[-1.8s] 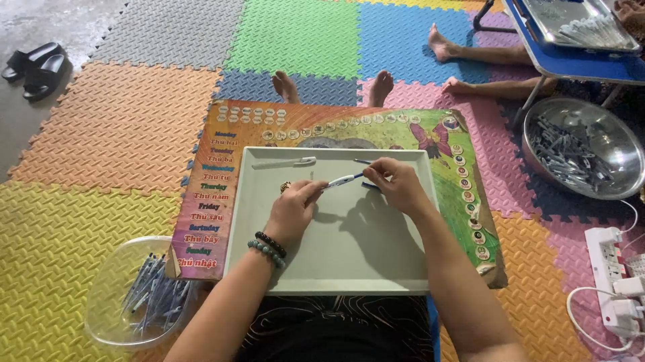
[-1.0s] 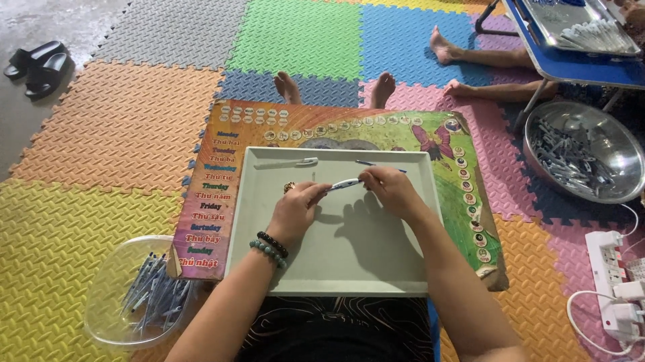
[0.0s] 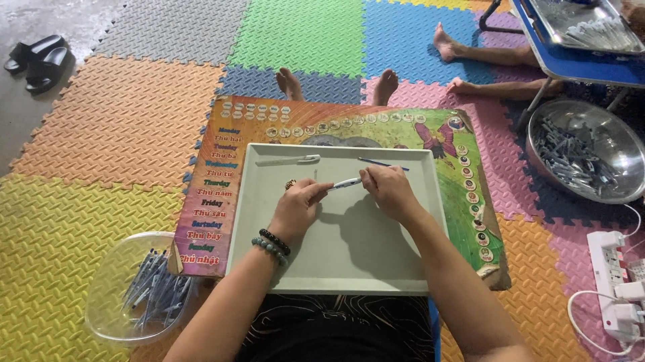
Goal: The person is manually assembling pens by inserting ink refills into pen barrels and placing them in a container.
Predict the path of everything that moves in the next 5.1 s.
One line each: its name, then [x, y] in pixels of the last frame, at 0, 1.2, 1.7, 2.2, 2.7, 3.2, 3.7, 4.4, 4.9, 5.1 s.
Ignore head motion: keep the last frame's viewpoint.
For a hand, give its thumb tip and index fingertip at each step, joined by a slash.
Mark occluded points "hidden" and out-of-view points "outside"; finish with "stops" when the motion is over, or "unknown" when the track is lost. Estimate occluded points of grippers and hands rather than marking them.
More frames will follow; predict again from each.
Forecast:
white pen barrel: [338, 185] [335, 178] [124, 218] hidden hidden hidden hidden hidden hidden hidden
white pen barrel: [294, 160] [294, 160] [294, 160] [294, 160] [315, 168] [325, 172] [327, 161] [324, 171] [328, 175] [334, 178]
short blue pen plunger: hidden [360, 172] [139, 195] hidden hidden hidden hidden hidden hidden hidden
small metal spring: [315, 173] [315, 173] [315, 173] [336, 164] [357, 155] [351, 163] hidden hidden hidden hidden
left hand: [325, 193]/[331, 185] [319, 189]/[328, 180] [118, 239]/[116, 230] [242, 161]/[244, 151] [306, 176]/[316, 167] [314, 179]/[324, 169] [323, 174]/[324, 157] [316, 181]/[323, 167] [317, 185]/[327, 172] [323, 189]/[333, 175]
right hand: [359, 171]/[366, 184] [369, 162]/[368, 173] [351, 173]/[351, 168] [334, 174]/[326, 171] [359, 157]/[358, 152] [354, 163]/[354, 160] [396, 167]/[393, 160] [381, 160]/[381, 155] [381, 159]/[381, 154] [376, 162]/[374, 156]

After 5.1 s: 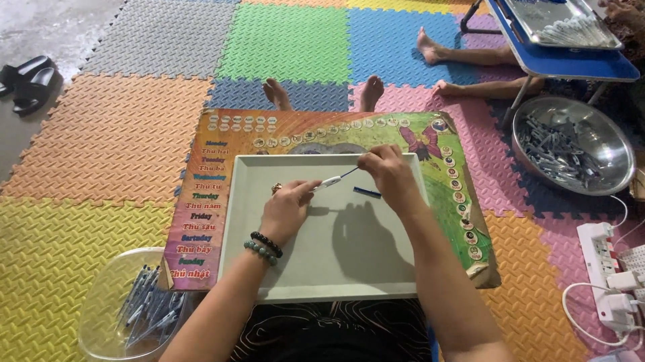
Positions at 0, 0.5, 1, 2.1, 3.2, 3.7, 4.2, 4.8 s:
short blue pen plunger: [367, 192] [362, 193] [351, 172] [353, 173] [349, 182] hidden hidden hidden
right hand: [362, 167]/[359, 161] [372, 194]/[369, 189] [359, 172]/[359, 167] [364, 170]/[364, 161] [358, 181]/[357, 175] [350, 184]/[349, 186] [349, 178]/[351, 192] [352, 173]/[359, 196]

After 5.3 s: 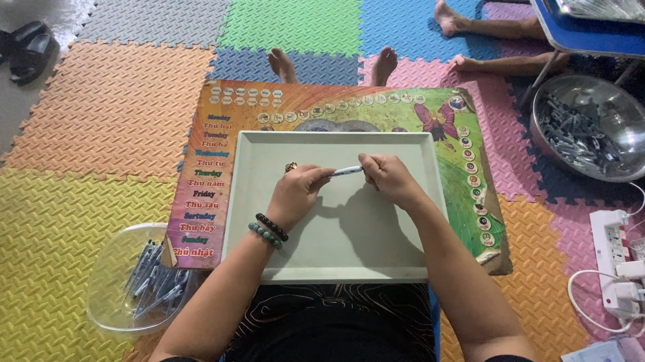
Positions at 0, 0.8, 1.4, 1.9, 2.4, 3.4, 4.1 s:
white pen barrel: [338, 173] [314, 166] [82, 228] hidden hidden hidden hidden
short blue pen plunger: hidden [341, 159] [95, 200] hidden hidden hidden hidden
pale green plastic tray: [337, 204] [337, 204] [337, 204] [337, 204] [337, 204] [338, 208] [352, 207]
left hand: [328, 177]/[334, 172] [304, 174]/[312, 166] [85, 247]/[78, 237] [152, 226]/[150, 217] [221, 228]/[220, 217] [229, 217]/[225, 210] [79, 251]/[71, 243]
right hand: [360, 154]/[367, 179] [366, 149]/[366, 170] [379, 145]/[376, 165] [385, 144]/[382, 156] [453, 207]/[465, 191] [440, 215]/[446, 217] [455, 223]/[456, 224]

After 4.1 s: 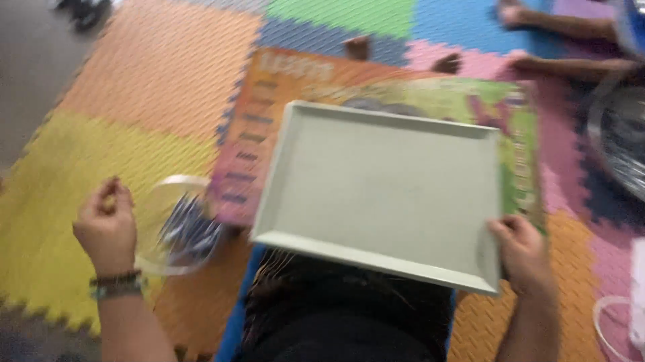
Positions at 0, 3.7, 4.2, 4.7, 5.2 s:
pale green plastic tray: [383, 191] outside stops
metal tray of pen parts: outside outside outside outside [465, 168]
right hand: [489, 223]/[490, 224] outside/[644, 127] outside outside [560, 269]/[558, 268]

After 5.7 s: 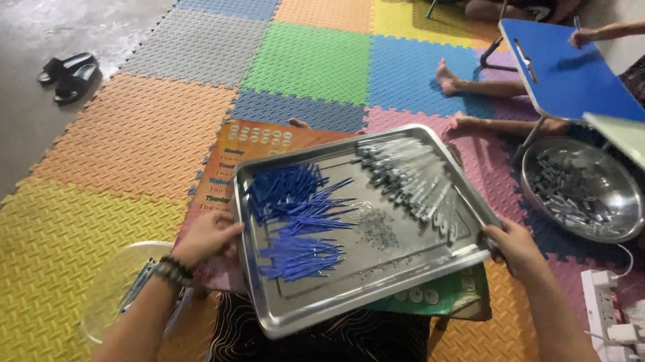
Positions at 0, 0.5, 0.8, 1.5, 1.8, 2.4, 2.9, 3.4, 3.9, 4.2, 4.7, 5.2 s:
metal tray of pen parts: [358, 223] [338, 224] [347, 229] [359, 219] [340, 216] [337, 204] [346, 226] stops
white pen barrel: hidden hidden hidden hidden hidden hidden hidden hidden hidden [276, 251] [347, 270] [345, 263]
left hand: [245, 229]/[239, 226] [254, 230]/[253, 230] [270, 185]/[285, 182] [318, 269]/[331, 269] [346, 292]/[361, 293] [378, 280]/[380, 282] [275, 241]/[282, 230] [268, 244]/[271, 231] [268, 253]/[271, 243] [286, 256]/[289, 239] [344, 281]/[349, 262] [341, 279]/[346, 257]
right hand: [482, 229]/[482, 229] [414, 271]/[438, 243] [410, 283]/[434, 260] [434, 174]/[422, 160] [393, 150]/[378, 140] [336, 205]/[331, 203] [326, 236]/[327, 231] [322, 256]/[321, 250] [320, 272]/[322, 267] [340, 250]/[339, 240] [362, 255]/[369, 244] [379, 255]/[377, 246]

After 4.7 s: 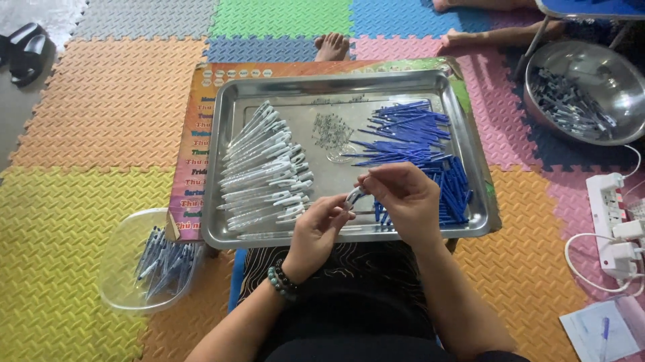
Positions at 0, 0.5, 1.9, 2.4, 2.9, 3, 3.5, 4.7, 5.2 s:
white pen barrel: [348, 204] [345, 198] [349, 195] [343, 192] stops
short blue pen plunger: hidden hidden hidden hidden [373, 179] [371, 173] [360, 164] [358, 156] [356, 164]
left hand: [346, 215]/[349, 195] [343, 213]/[345, 191] [344, 211]/[350, 187] [333, 206]/[341, 184] [334, 206]/[341, 184] [335, 208]/[342, 185] stops
right hand: [361, 184]/[367, 171] [379, 182]/[376, 172] [384, 156]/[377, 162] [385, 179]/[383, 179] [372, 174]/[367, 163] [371, 167]/[366, 151] [368, 165]/[363, 157] [354, 160]/[359, 145] [361, 160]/[353, 151]

